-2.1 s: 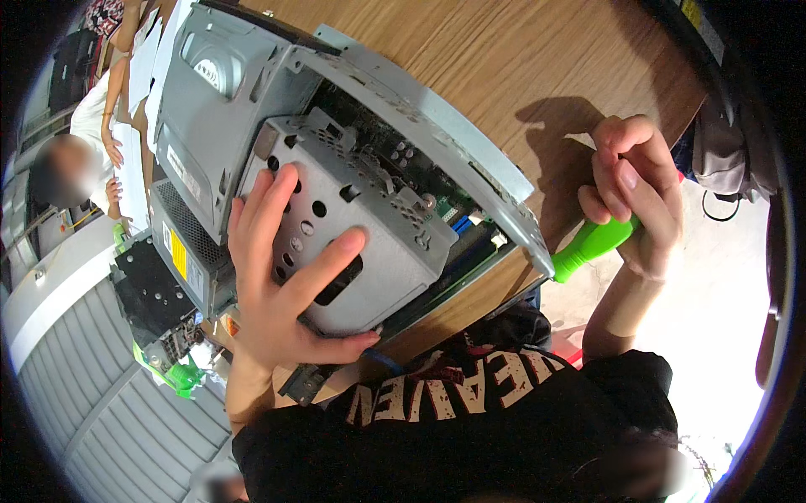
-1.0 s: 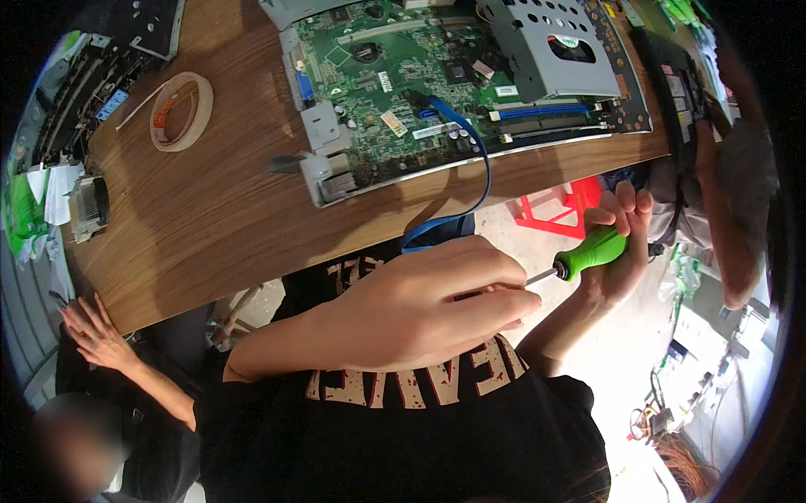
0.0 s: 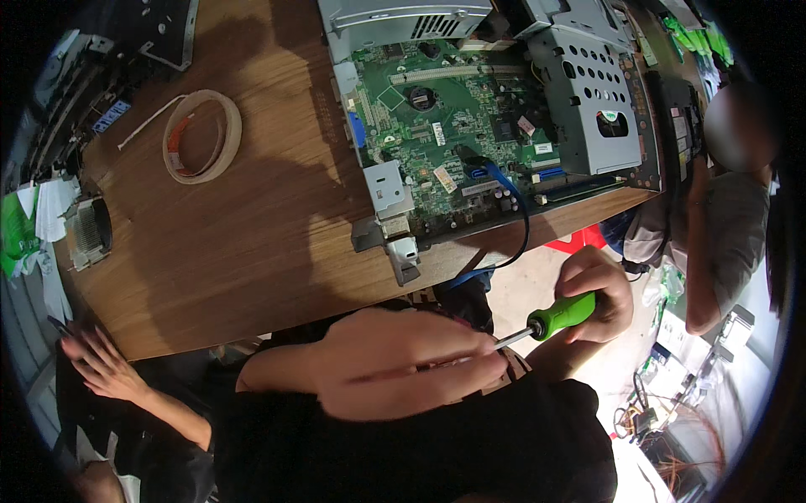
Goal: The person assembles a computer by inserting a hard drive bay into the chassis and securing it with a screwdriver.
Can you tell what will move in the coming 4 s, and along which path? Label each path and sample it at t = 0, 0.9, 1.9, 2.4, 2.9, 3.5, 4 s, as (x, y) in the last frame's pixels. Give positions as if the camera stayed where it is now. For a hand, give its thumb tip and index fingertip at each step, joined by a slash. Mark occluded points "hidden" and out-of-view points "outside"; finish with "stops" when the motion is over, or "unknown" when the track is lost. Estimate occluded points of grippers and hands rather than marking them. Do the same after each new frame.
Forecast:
green-handled screwdriver: (554, 319) (601, 269) (618, 241) (614, 252) (612, 250) (608, 249) (607, 246)
left hand: (474, 378)/(499, 359) (349, 281)/(328, 249) (173, 149)/(171, 136) (167, 139)/(165, 131) (206, 131)/(204, 116) (305, 141)/(307, 118) (387, 140)/(412, 115)
right hand: (570, 348)/(566, 289) (647, 265)/(632, 228) (657, 230)/(653, 198) (652, 258)/(650, 217) (655, 266)/(654, 212) (650, 255)/(642, 212) (648, 239)/(635, 207)

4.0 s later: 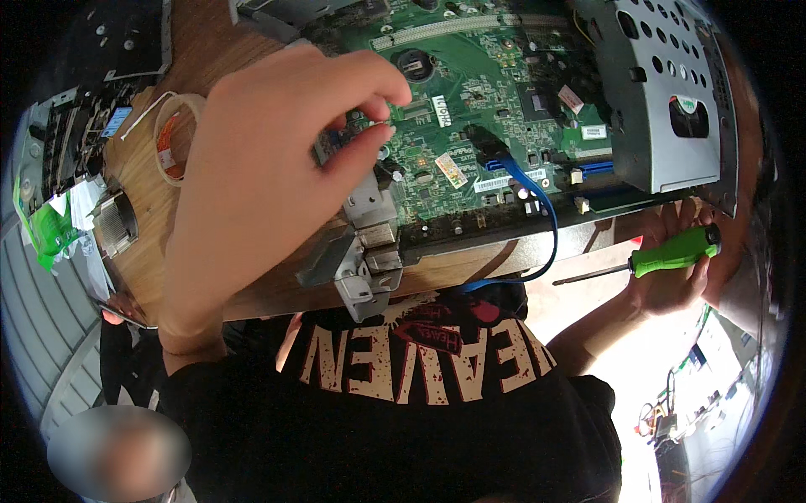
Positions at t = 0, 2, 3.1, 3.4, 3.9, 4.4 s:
green-handled screwdriver: (657, 258) (708, 243) (683, 249) (686, 279) (657, 330) (660, 296)
left hand: (371, 127)/(395, 96) (318, 170)/(281, 125) (382, 178)/(349, 172) (383, 206)/(362, 181) (449, 214)/(452, 193) (478, 203)/(452, 157)
right hand: (703, 265)/(697, 219) (735, 264)/(708, 215) (726, 254)/(715, 215) (731, 294)/(726, 255) (674, 395)/(709, 303) (682, 333)/(699, 300)

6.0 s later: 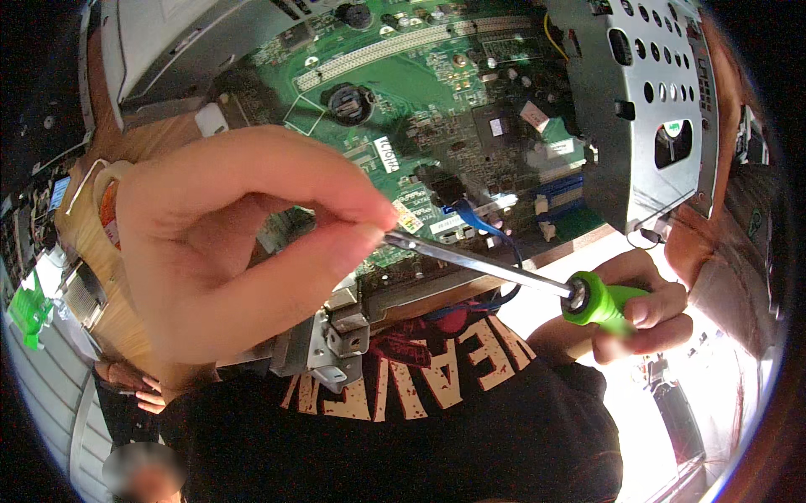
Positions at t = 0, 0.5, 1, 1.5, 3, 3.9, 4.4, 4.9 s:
green-handled screwdriver: (589, 301) (583, 305) (575, 304) (592, 288) (613, 267) (630, 250) (663, 262) (714, 293)
small screw: (384, 235) (379, 252) (394, 229) (402, 219) (448, 186) (487, 123) (583, 140) (629, 154)
left hand: (353, 241)/(352, 211) (343, 263)/(348, 240) (362, 290)/(377, 253) unknown
right hand: (580, 328)/(630, 343) (564, 335)/(619, 345) (572, 333)/(621, 340) (588, 329)/(636, 318) (628, 290)/(649, 268) (667, 281)/(664, 254) (696, 298)/(689, 274) (742, 346)/(748, 304)

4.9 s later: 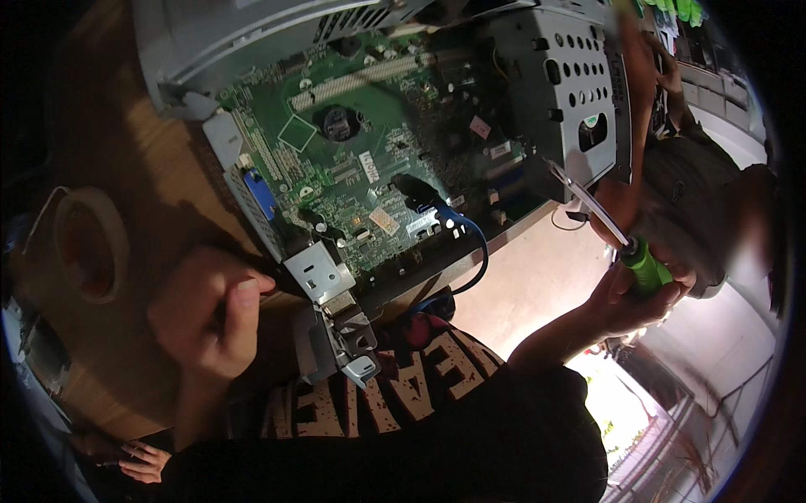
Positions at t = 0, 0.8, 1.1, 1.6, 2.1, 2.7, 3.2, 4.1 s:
green-handled screwdriver: (640, 260) (676, 256) (640, 232) (614, 226) (617, 227) (606, 225) (624, 205) (595, 199)
small screw: (547, 162) (555, 161) (493, 132) hidden hidden hidden hidden hidden
left hand: (247, 272)/(254, 283) (261, 290)/(261, 290) (258, 283)/(259, 289) (283, 296)/(281, 300) (285, 301)/(284, 303) (289, 310)/(290, 305) (299, 305)/(302, 304) (288, 271)/(286, 275)
right hand: (677, 295)/(676, 262) (723, 293)/(725, 267) (693, 277)/(713, 264) (670, 259)/(680, 251) (675, 260)/(681, 251) (662, 258)/(675, 243) (677, 272)/(702, 190) (632, 228)/(683, 170)

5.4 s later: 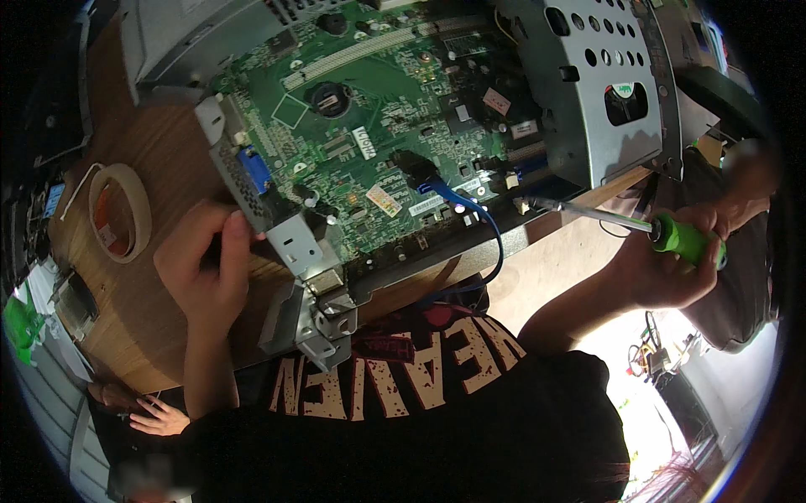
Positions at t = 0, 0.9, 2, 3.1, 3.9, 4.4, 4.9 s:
green-handled screwdriver: (671, 235) (636, 243) (617, 261) (590, 214) (585, 213) (589, 215) (595, 217)
perforated metal hard drive bay: (598, 82) (598, 82) (598, 82) (556, 40) hidden (86, 151) (183, 141)
small screw: (526, 200) (525, 294) (492, 332) hidden hidden hidden hidden
left hand: (237, 212)/(243, 224) (264, 197)/(253, 131) (372, 195)/(404, 172) (501, 119)/(602, 56) unknown
right hand: (714, 258)/(721, 224) (672, 241)/(676, 205) (656, 268)/(663, 218) (635, 212)/(636, 178) (627, 211)/(624, 174) (633, 208)/(627, 172) (642, 212)/(640, 174)

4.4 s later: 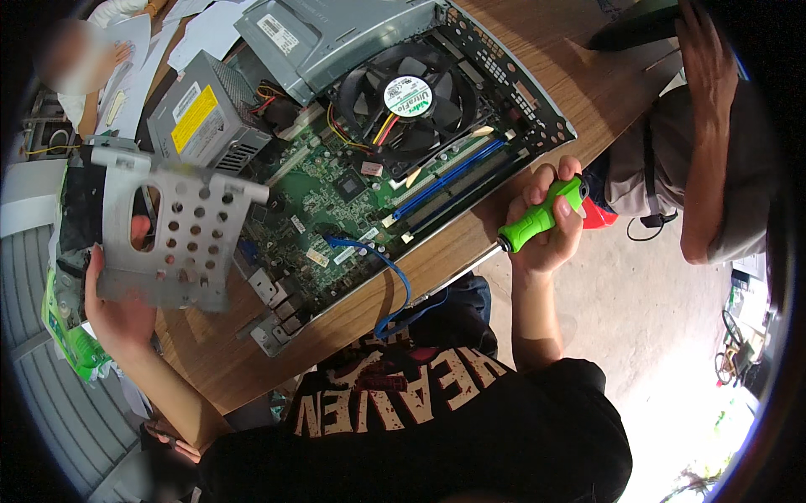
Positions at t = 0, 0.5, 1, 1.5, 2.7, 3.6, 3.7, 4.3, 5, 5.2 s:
green-handled screwdriver: (529, 225) (538, 225) (550, 219) (551, 218) (552, 218) (551, 215) stops
perforated metal hard drive bay: (173, 233) (228, 232) (207, 210) (229, 220) (292, 246) (202, 270) (205, 270) (263, 237) (301, 227) (311, 217)
left hand: (93, 258)/(122, 224) (136, 226)/(177, 204) (112, 225)/(148, 192) (129, 221)/(172, 187) (231, 226)/(261, 193) (119, 259)/(149, 227) (127, 259)/(153, 213) (217, 240)/(187, 168) (292, 150)/(281, 155) (306, 147)/(288, 144)
right hand: (563, 199)/(560, 170) (576, 198)/(571, 164) (584, 197)/(579, 168) stops

